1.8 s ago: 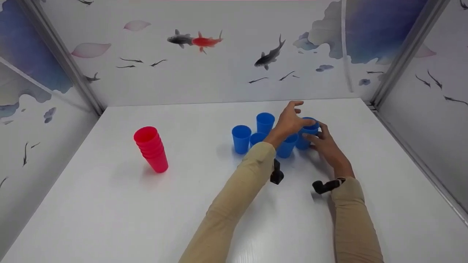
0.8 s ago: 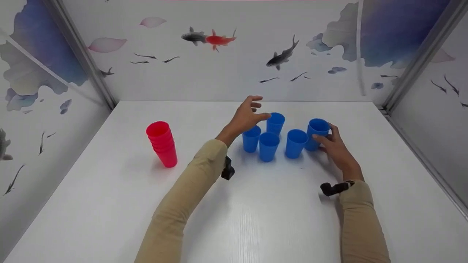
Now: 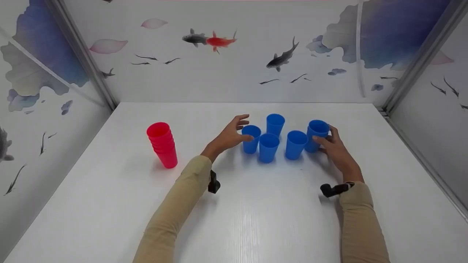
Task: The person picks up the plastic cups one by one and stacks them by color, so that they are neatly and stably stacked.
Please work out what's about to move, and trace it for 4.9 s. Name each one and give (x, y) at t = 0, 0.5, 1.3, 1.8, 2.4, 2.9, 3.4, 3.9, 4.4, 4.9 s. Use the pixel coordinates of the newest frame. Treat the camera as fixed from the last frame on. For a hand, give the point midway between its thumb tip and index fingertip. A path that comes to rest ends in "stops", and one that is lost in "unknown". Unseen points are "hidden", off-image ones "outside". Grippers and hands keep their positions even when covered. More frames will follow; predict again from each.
blue plastic cup: (251, 140) (251, 140) (251, 122) (267, 109) (297, 109) (316, 108) (329, 114) (318, 129) stops
left hand: (255, 127) (256, 133) (255, 115) (271, 102) (301, 104) (321, 101) (333, 108) (318, 113) (297, 112) (282, 123)

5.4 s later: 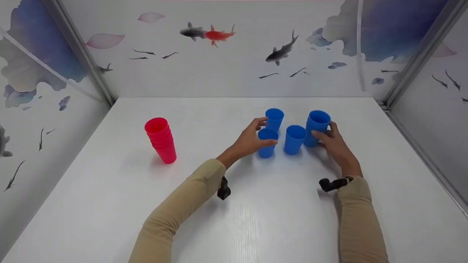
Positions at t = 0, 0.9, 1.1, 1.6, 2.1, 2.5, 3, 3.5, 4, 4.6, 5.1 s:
blue plastic cup: (267, 144) (267, 142) (268, 139) (277, 122) (289, 113) (299, 107) (320, 103) (323, 103) (319, 120) stops
left hand: (276, 130) (272, 138) (272, 134) (281, 118) (292, 109) (302, 103) (323, 98) (326, 99) (320, 99) (286, 95) (275, 111)

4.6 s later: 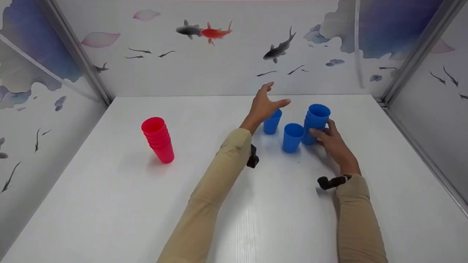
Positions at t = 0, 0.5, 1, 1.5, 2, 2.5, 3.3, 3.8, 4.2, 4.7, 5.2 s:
blue plastic cup: (272, 122) (272, 122) (272, 122) (274, 120) (273, 109) (291, 90) (322, 94) (318, 114) stops
left hand: (284, 93) (272, 109) (273, 116) (276, 117) (275, 105) (292, 85) (324, 90) (314, 102) (301, 110) (298, 124) (296, 134)

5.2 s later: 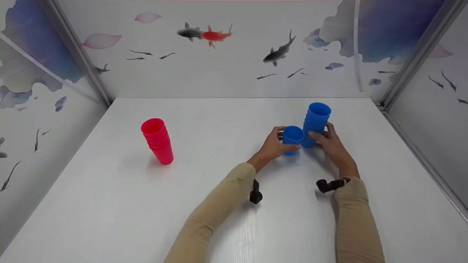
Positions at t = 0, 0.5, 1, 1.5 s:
blue plastic cup: (292, 140) (292, 131) (298, 111) (320, 95)
left hand: (296, 136) (295, 127) (302, 105) (323, 90)

